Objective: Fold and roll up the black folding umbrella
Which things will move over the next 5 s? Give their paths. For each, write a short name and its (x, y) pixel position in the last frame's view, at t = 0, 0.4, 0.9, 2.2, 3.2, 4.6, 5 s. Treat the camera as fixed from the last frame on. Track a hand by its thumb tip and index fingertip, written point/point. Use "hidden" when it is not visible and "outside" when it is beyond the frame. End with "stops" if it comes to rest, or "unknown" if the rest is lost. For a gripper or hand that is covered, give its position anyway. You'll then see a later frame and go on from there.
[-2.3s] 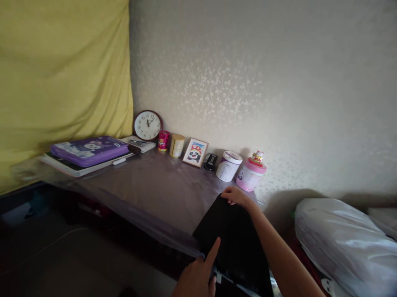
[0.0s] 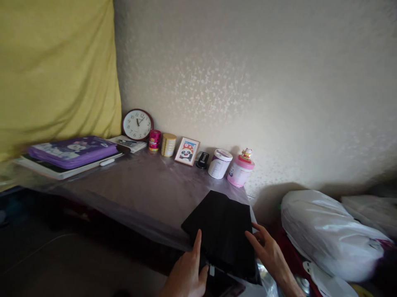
black folding umbrella: (220, 232) (219, 232) (215, 230) (216, 231) (216, 230) (216, 230) (212, 229)
right hand: (246, 232)/(248, 225) (239, 211)/(235, 203) (205, 202)/(209, 195) (213, 209)/(208, 203) (193, 219)/(190, 223) (229, 204)/(227, 197) (207, 199)/(210, 193)

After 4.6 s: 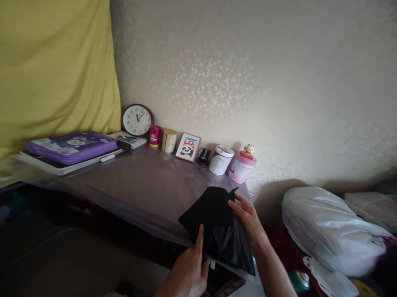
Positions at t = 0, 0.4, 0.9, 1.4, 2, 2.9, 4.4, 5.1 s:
black folding umbrella: (218, 226) (213, 225) (213, 225) (213, 224) (213, 223) (213, 221) (214, 223) (210, 222)
right hand: (231, 201)/(229, 193) (208, 195)/(211, 189) (205, 197)/(210, 190) (200, 198)/(203, 189) (213, 205)/(209, 198) (189, 221)/(185, 228) (240, 217)/(236, 213) (214, 192)/(213, 189)

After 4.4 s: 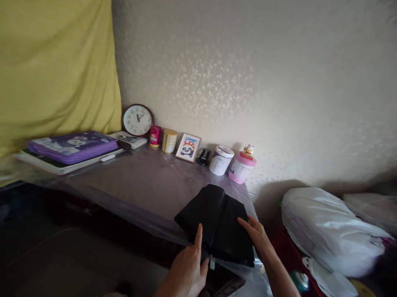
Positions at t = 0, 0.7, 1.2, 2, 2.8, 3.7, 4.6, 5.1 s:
left hand: (205, 259)/(200, 225) (203, 257)/(199, 225) (202, 255)/(199, 231) (201, 255)/(199, 230) (201, 251)/(198, 226) (200, 250)/(204, 220) stops
right hand: (240, 218)/(237, 214) (214, 192)/(214, 189) (217, 195)/(217, 189) (221, 190)/(220, 184) (223, 186)/(222, 185) (208, 187)/(205, 187) (210, 208)/(205, 208) (214, 188)/(211, 186)

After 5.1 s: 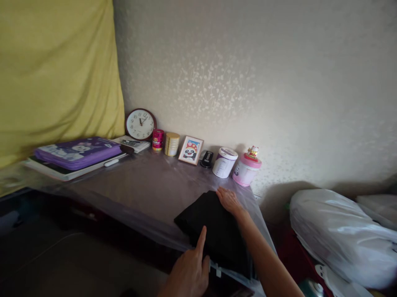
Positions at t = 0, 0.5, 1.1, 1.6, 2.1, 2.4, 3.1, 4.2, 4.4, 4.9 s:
left hand: (207, 256)/(203, 227) (205, 257)/(202, 238) (204, 254)/(201, 228) (205, 255)/(201, 229) (206, 254)/(202, 228) (205, 253)/(201, 227) (205, 258)/(198, 233) (206, 258)/(203, 226) stops
right hand: (218, 192)/(214, 189) (192, 229)/(185, 236) (250, 216)/(247, 216) (246, 215)/(239, 217) (245, 215)/(238, 210) (236, 202)/(232, 202) (215, 193)/(213, 195) (213, 193)/(208, 192) (216, 190)/(212, 187) (196, 212)/(194, 219)

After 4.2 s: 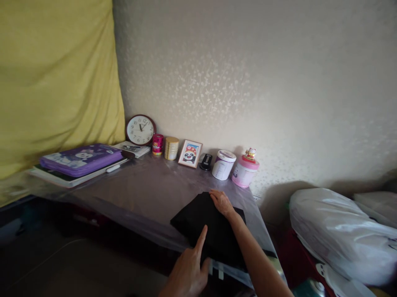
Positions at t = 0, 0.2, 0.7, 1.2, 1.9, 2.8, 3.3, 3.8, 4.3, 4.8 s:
left hand: (207, 259)/(203, 227) (207, 259)/(203, 227) (206, 258)/(203, 230) (206, 258)/(202, 227) (206, 258)/(201, 228) (204, 255)/(198, 231) (204, 259)/(207, 228) (204, 254)/(201, 228) (203, 254)/(197, 229) (202, 254)/(196, 232)
right hand: (212, 195)/(208, 194) (215, 193)/(211, 189) (196, 215)/(194, 221) (239, 204)/(237, 203) unknown

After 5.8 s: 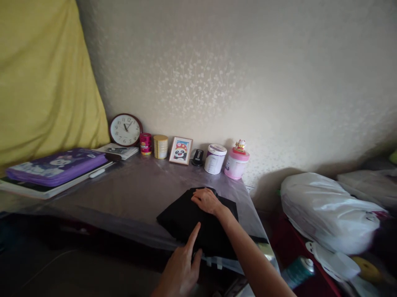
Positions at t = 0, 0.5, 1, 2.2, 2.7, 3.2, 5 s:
black folding umbrella: (199, 221) (202, 220) (201, 220) (199, 221) (198, 221) (200, 222) (189, 197)
left hand: (199, 249)/(196, 225) (198, 248)/(194, 223) (198, 248)/(192, 222) (197, 248)/(190, 229) (198, 253)/(187, 232) (197, 255)/(188, 232) unknown
right hand: (192, 200)/(191, 201) (232, 198)/(231, 197) (227, 208)/(225, 209) (207, 199)/(202, 196) (198, 202)/(193, 196) (203, 186)/(202, 186) (192, 201)/(186, 199)

